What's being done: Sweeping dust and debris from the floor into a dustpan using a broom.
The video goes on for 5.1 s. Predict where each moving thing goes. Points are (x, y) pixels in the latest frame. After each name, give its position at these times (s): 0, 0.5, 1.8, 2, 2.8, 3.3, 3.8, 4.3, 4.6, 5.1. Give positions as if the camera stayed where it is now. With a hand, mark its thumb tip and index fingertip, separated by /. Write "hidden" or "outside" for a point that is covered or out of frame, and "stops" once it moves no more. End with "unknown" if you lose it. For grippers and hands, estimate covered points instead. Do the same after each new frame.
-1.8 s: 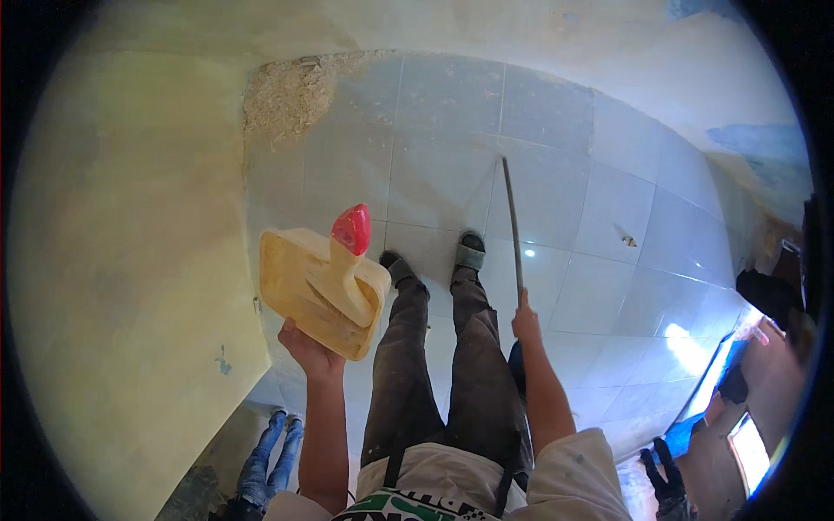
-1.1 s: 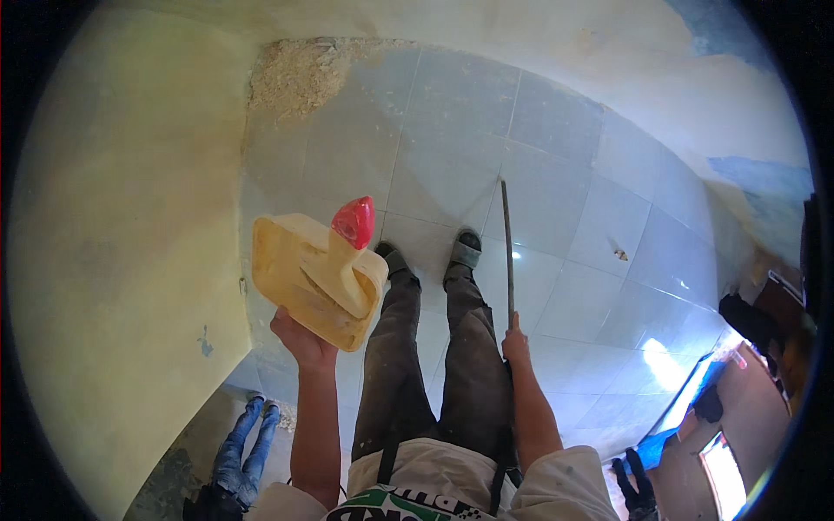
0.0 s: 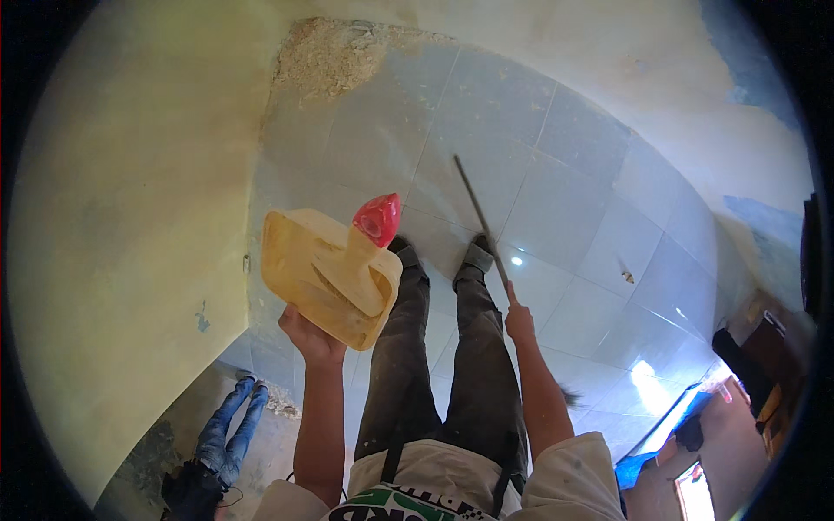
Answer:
long-handled broom with blue head: (495, 254) (502, 234) (522, 261) (535, 233) (538, 216) (545, 209) (537, 191) (542, 192) (560, 190) (565, 196)
yellow dustpan with red-tipped hand brush: (331, 277) (334, 277) (321, 281) (329, 272) (381, 215) (420, 188) (395, 137) (368, 128) (385, 125) (407, 158)
left hand: (290, 300)/(310, 268) (291, 305)/(311, 271) (279, 302)/(299, 271) (288, 289)/(310, 260) (331, 231)/(353, 204) (363, 192)/(389, 171) (329, 138)/(368, 125) (319, 126)/(349, 118) (334, 125)/(357, 117) (371, 181)/(383, 159)
right hand: (512, 313)/(515, 283) (513, 301)/(517, 270) (518, 316)/(530, 288) (535, 280)/(545, 252) (535, 256)/(548, 226) (542, 257)/(552, 225) (533, 247)/(545, 214) (532, 250)/(547, 220) (557, 233)/(568, 203) (570, 245)/(575, 215)

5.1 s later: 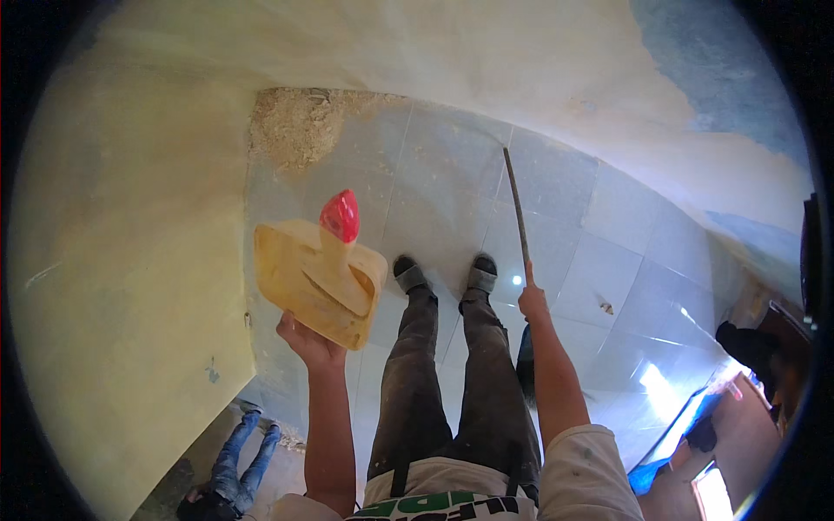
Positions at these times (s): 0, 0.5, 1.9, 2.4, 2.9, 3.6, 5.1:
long-handled broom with blue head: (524, 241) (527, 255) (513, 226) (517, 219) (519, 209) (526, 257) (521, 253)
yellow dustpan with red-tipped hand brush: (319, 281) (341, 318) (350, 322) (347, 325) (349, 321) (371, 319) (374, 362)
left hand: (287, 316)/(304, 280) (309, 343)/(323, 310) (315, 351)/(329, 316) (313, 354)/(327, 322) (313, 352)/(327, 316) (329, 352)/(345, 313) (344, 391)/(353, 355)
right hand: (531, 290)/(536, 259) (538, 304)/(544, 274) (531, 266)/(526, 234) (535, 258)/(528, 226) (541, 250)/(531, 218) (545, 300)/(542, 271) (543, 291)/(538, 262)

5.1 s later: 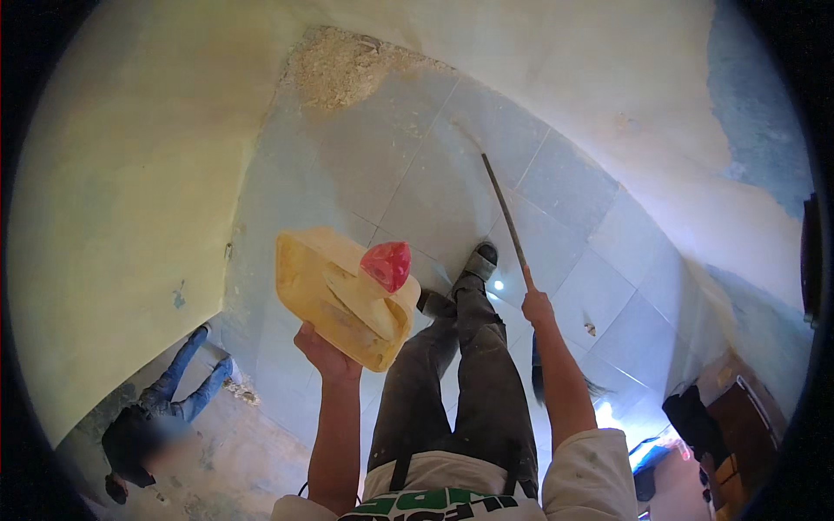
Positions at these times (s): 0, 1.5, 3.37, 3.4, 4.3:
long-handled broom with blue head: (519, 247) (502, 232) (496, 246) (499, 247) (520, 181)
yellow dustpan with red-tipped hand brush: (345, 297) (281, 317) (281, 344) (283, 346) (337, 280)
left hand: (304, 318)/(326, 283) (267, 347)/(279, 320) (266, 366)/(271, 344) (267, 369)/(272, 347) (318, 312)/(323, 290)
right hand: (530, 292)/(533, 262) (518, 276)/(515, 265) (519, 289)/(516, 261) (519, 293)/(517, 265) (539, 224)/(536, 197)

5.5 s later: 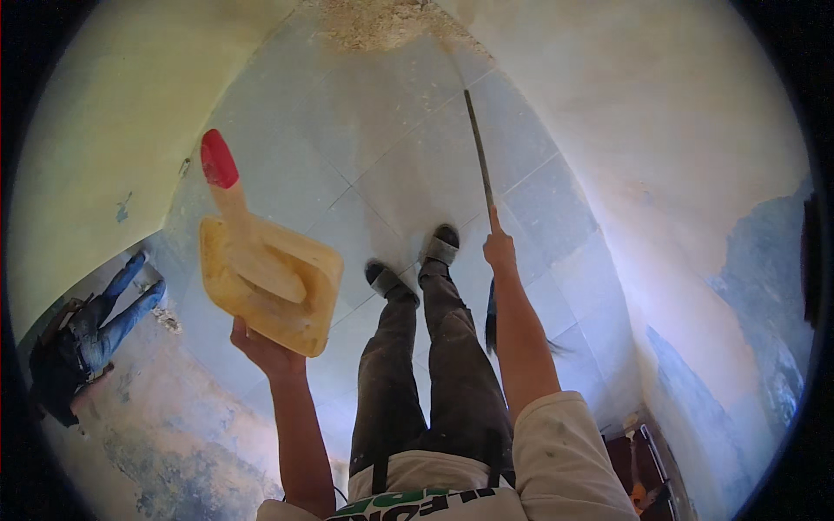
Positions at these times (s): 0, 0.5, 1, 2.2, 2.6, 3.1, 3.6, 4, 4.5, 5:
long-handled broom with blue head: (489, 193) (486, 198) (487, 184) (460, 187) (447, 177) (467, 179) (465, 174) (461, 176) (449, 153) (493, 234)
yellow dustpan with red-tipped hand brush: (270, 281) (268, 284) (271, 274) (263, 288) (245, 283) (264, 283) (280, 284) (276, 296) (291, 309) (310, 327)
left hand: (234, 319)/(248, 283) (230, 323)/(245, 285) (238, 308)/(252, 277) (230, 323)/(242, 287) (214, 323)/(227, 287) (232, 318)/(246, 284) (244, 324)/(259, 288) (244, 329)/(257, 296) (259, 345)/(273, 309) (270, 375)/(277, 340)
right hand: (489, 243)/(498, 210) (491, 250)/(499, 218) (489, 238)/(499, 206) (480, 235)/(476, 202) (459, 225)/(460, 190) (478, 226)/(478, 193) (480, 221)/(478, 186) (477, 220)/(473, 186) (464, 186)/(458, 155) (494, 286)/(489, 258)

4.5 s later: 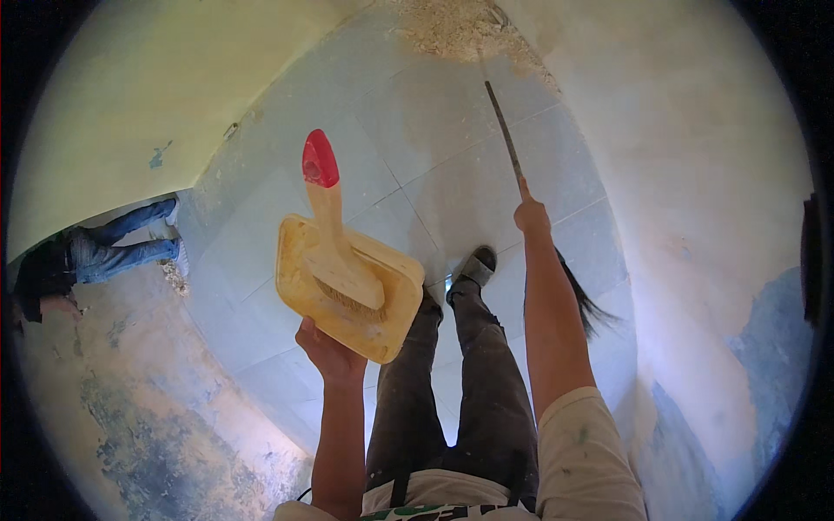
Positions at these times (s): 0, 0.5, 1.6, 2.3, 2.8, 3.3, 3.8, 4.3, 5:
long-handled broom with blue head: (519, 172) (540, 260) (526, 341) (429, 415) (462, 395) (576, 415) (537, 129) (528, 92) (619, 388)
yellow dustpan with red-tipped hand brush: (349, 285) (363, 309) (207, 471) (119, 389) (31, 246) (176, 39) outside hidden hidden
left hand: (304, 315)/(326, 281) (306, 352)/(319, 317) (209, 491)/(207, 469) (116, 415)/(118, 388) unknown
right hand: (527, 206)/(526, 176) (530, 311)/(532, 282) (514, 421)/(522, 424) (430, 418)/(428, 402) (433, 467)/(466, 444) (548, 427)/(547, 425) (506, 170)/(504, 176) (501, 200)/(505, 207) (599, 390)/(596, 389)

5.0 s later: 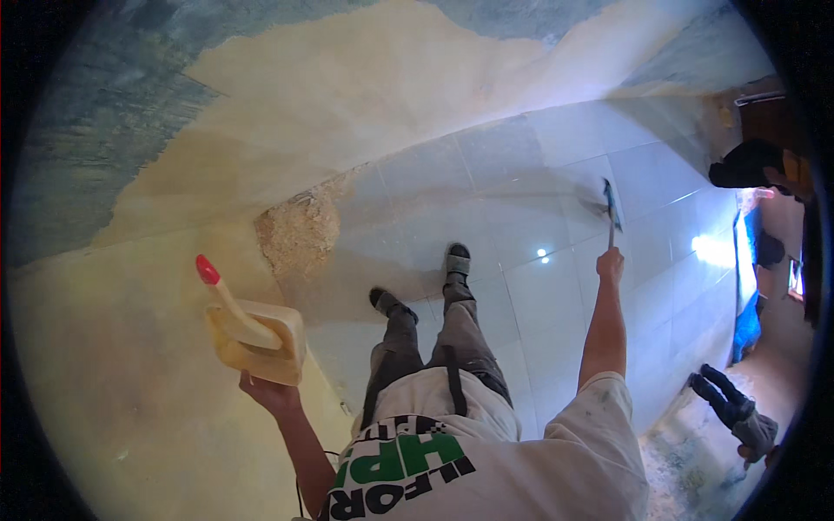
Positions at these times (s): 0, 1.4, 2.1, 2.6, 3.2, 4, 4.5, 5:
long-handled broom with blue head: (612, 232) (575, 223) (376, 231) (488, 205) (382, 219) (347, 234) (495, 215) (360, 211)
yellow dustpan with red-tipped hand brush: (255, 340) (253, 343) (244, 401) (230, 380) (219, 412) (224, 383) (224, 371) (184, 349)
left hand: (240, 368)/(245, 340) (242, 371)/(243, 347) (241, 422)/(238, 402) (222, 401)/(224, 382) (218, 430)/(217, 412) (218, 406)/(219, 383) (218, 396)/(221, 373) (174, 377)/(177, 361)
right hand: (606, 255)/(607, 256) (617, 255)/(620, 255) (451, 241)/(456, 235) (523, 232)/(531, 235) (401, 246)/(410, 247) (403, 256)/(407, 252) (504, 263)/(503, 263) (341, 268)/(344, 267)

